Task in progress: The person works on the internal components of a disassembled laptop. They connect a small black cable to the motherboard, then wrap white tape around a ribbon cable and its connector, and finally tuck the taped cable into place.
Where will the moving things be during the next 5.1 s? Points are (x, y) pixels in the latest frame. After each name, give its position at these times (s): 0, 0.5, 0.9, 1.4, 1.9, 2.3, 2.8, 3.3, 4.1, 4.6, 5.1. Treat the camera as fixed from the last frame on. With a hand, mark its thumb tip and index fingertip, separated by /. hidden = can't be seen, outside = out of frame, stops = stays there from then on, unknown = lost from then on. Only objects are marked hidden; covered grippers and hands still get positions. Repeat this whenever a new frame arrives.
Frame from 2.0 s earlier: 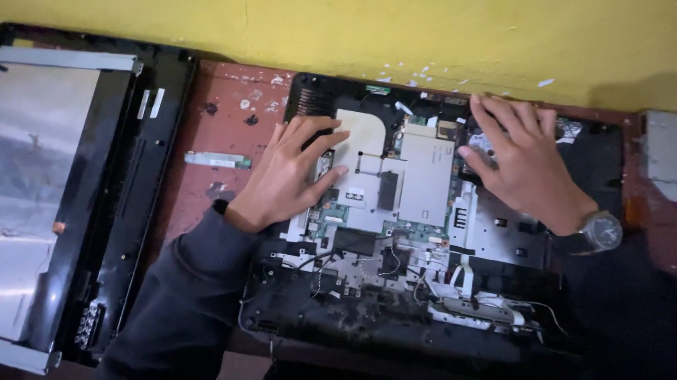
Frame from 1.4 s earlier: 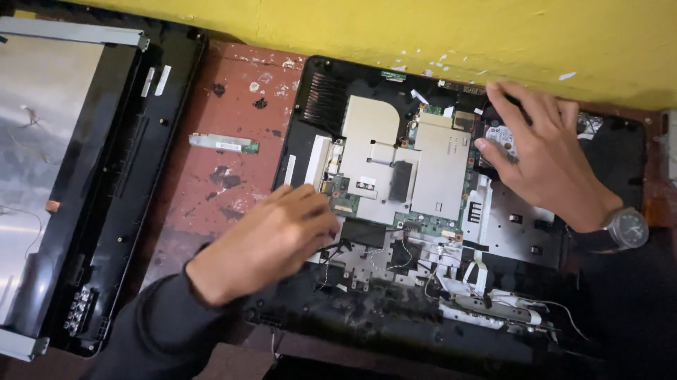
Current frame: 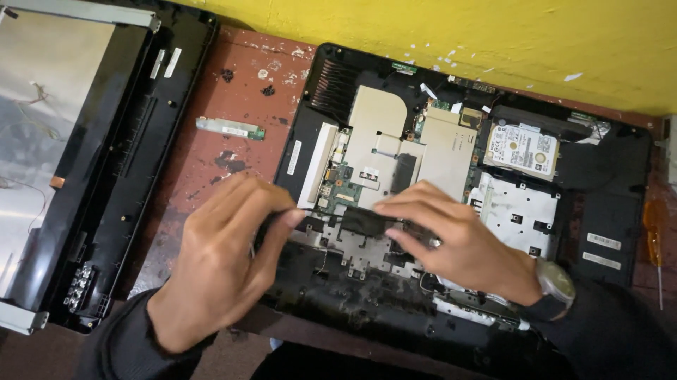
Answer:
black cable: (307, 212) (316, 174) (314, 214) (313, 217) (316, 212) (318, 219) (311, 225) (310, 228) (312, 229) stops
left hand: (298, 215)/(290, 220) (292, 195)/(285, 159) (359, 226)/(361, 226) (340, 207)/(338, 206) (337, 203)/(334, 203) (353, 224)/(346, 215) (338, 218)/(329, 231) (341, 215)/(327, 225) (336, 214)/(333, 219) stops
right hand: (387, 238)/(376, 210) (377, 234)/(377, 220) (378, 223)/(373, 223) (391, 219)/(387, 224) (376, 217)/(370, 216) (365, 211)/(362, 209) (357, 213)/(361, 213) (352, 212)/(361, 215) (359, 208)/(358, 205) stops

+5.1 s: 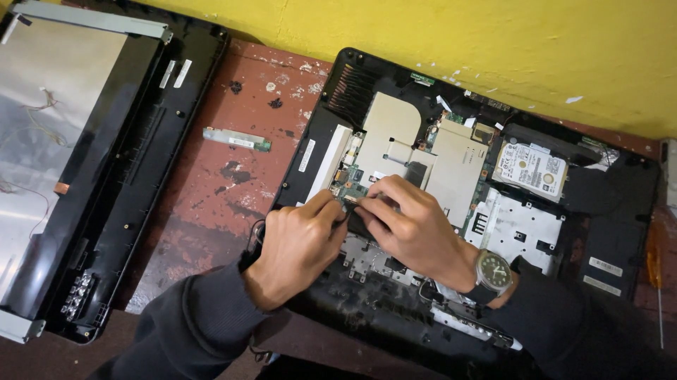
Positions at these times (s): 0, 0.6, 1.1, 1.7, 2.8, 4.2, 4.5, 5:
open black laptop chassis with motherboard: (446, 230) (446, 230) (446, 230) (446, 230) (446, 230) (446, 230) (447, 209) (469, 200)
black cable: (317, 227) (323, 225) (332, 223) (330, 229) (337, 229) (322, 203) stops
left hand: (343, 220)/(334, 223) (340, 216)/(335, 216) (343, 215)/(338, 214) (341, 198)/(349, 194) (345, 195)/(350, 199) (355, 235)/(350, 220) (334, 304)/(326, 286) (349, 295)/(332, 252)
right hand: (363, 207)/(362, 206) (362, 206)/(358, 202) (359, 206)/(359, 205) (361, 210)/(366, 208) (362, 211)/(371, 208) (469, 234)/(473, 209) outside/(555, 372) outside/(565, 364)

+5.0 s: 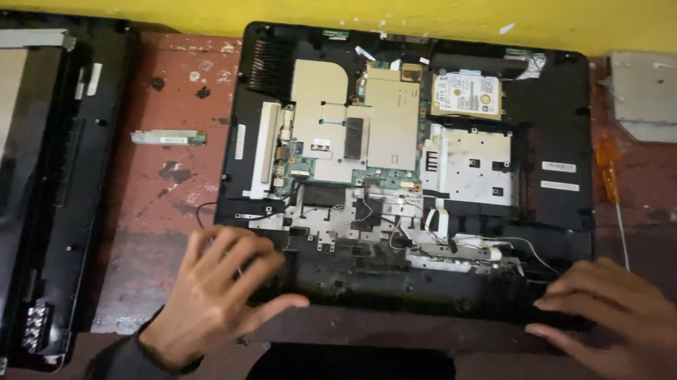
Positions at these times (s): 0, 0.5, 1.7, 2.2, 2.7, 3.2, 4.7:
open black laptop chassis with motherboard: (407, 174) (394, 168) (423, 160) stops
thin white wire: (526, 243) (522, 250) (516, 235) (546, 239) (497, 245) (492, 222) (517, 236)
white tape on ribbon cable: (495, 253) (495, 253) (495, 253) (495, 253) (495, 253) hidden (483, 240)
left hand: (308, 301)/(278, 264) (293, 264)/(273, 256) (397, 232)/(447, 206) (379, 255)/(395, 250) (425, 213)/(438, 210) (398, 211)/(428, 204) (470, 226)/(471, 241)
right hand: (529, 332)/(537, 307) (541, 283)/(545, 272) (487, 272)/(491, 256) (541, 255)/(549, 245) (469, 263)/(468, 240) (498, 238)/(497, 232) (489, 272)/(495, 261)

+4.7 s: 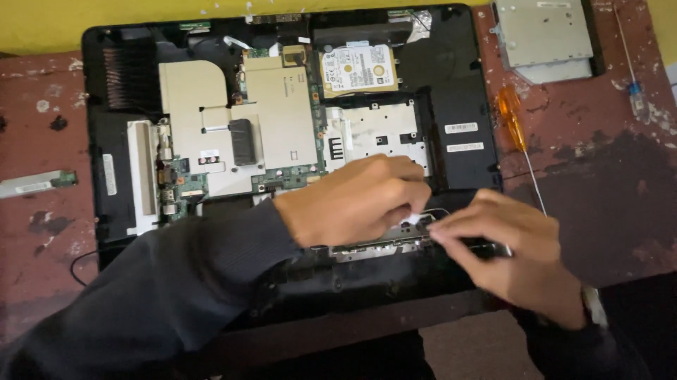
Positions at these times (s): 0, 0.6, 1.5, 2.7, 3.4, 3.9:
thin white wire: (436, 211) (430, 214) (430, 213) (434, 218) (435, 227) (434, 229)
left hand: (404, 204)/(406, 219) (405, 229)/(411, 223) (406, 218)/(414, 214) (418, 220)/(421, 210) (421, 222)/(421, 225) (425, 230)/(425, 225)
right hand: (428, 246)/(429, 235) (431, 224)/(432, 220) (447, 233)/(435, 231) (437, 234)/(432, 225) (429, 236)/(442, 228) (439, 237)/(439, 232)

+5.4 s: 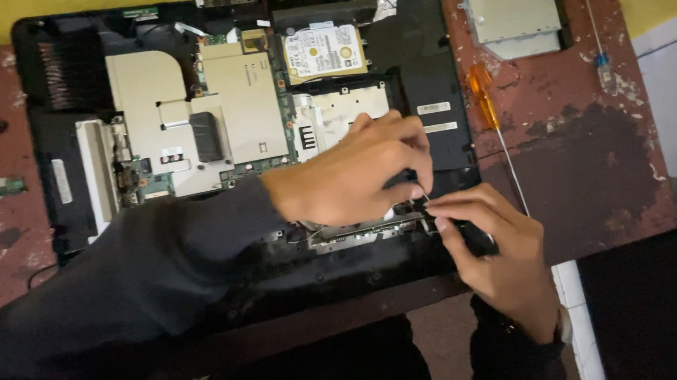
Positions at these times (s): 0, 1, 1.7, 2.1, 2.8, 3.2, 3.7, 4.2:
thin white wire: (426, 197) (395, 193) (395, 202) (395, 202) (395, 202) hidden hidden hidden
white tape on ribbon cable: (416, 193) (383, 204) (382, 207) (361, 211) (355, 217) (351, 225) (350, 223) (354, 213)
narrow button circuit board: (365, 226) (365, 226) (365, 226) (365, 226) (330, 226) (337, 232) (336, 226) (340, 215)
left hand: (417, 194)/(420, 200) (314, 284)/(330, 244) (357, 341)/(366, 291) (323, 320)/(329, 293) (316, 240)/(317, 238) (347, 233)/(330, 215) (342, 232)/(330, 211) (347, 221)/(334, 201)
right hand: (435, 218)/(427, 212) (394, 235)/(397, 225) (387, 217)/(372, 206) (371, 220)/(355, 212) (362, 224)/(346, 216) (357, 230)/(345, 222) (352, 228)/(346, 225) (355, 218)/(348, 214)

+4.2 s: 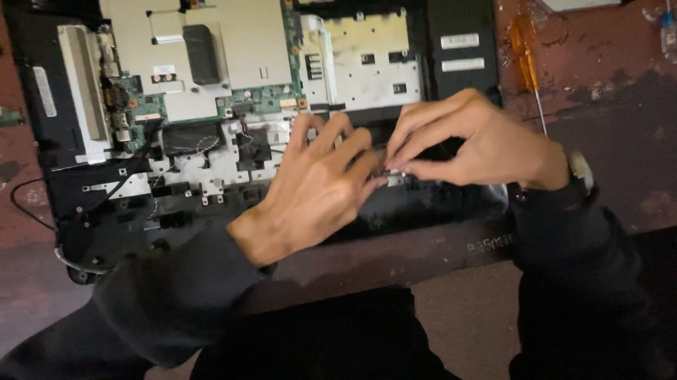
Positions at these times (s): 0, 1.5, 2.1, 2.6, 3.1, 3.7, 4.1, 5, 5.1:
white tape on ribbon cable: (395, 170) (391, 168) (391, 168) (394, 171) (390, 178) (390, 169) (387, 167) (382, 177) (384, 179)
narrow button circuit board: (378, 172) (369, 174) (369, 174) (384, 168) (377, 179) (370, 178) (359, 180) (353, 181) (354, 184)
left hand: (383, 180)/(372, 158) (379, 178)/(367, 161) (380, 180)/(367, 157) (379, 193)/(373, 203) (375, 193)/(373, 175) (381, 189)/(376, 176) (374, 176)/(378, 176) (374, 185)/(372, 186) (375, 186)/(371, 187)
right hand: (395, 175)/(389, 170) (394, 178)/(387, 168) (391, 173)/(393, 173) (394, 176)/(397, 182) (394, 181)/(391, 184) (395, 172)/(382, 163) (392, 177)/(379, 161) (384, 187)/(388, 184) (384, 188)/(388, 183)

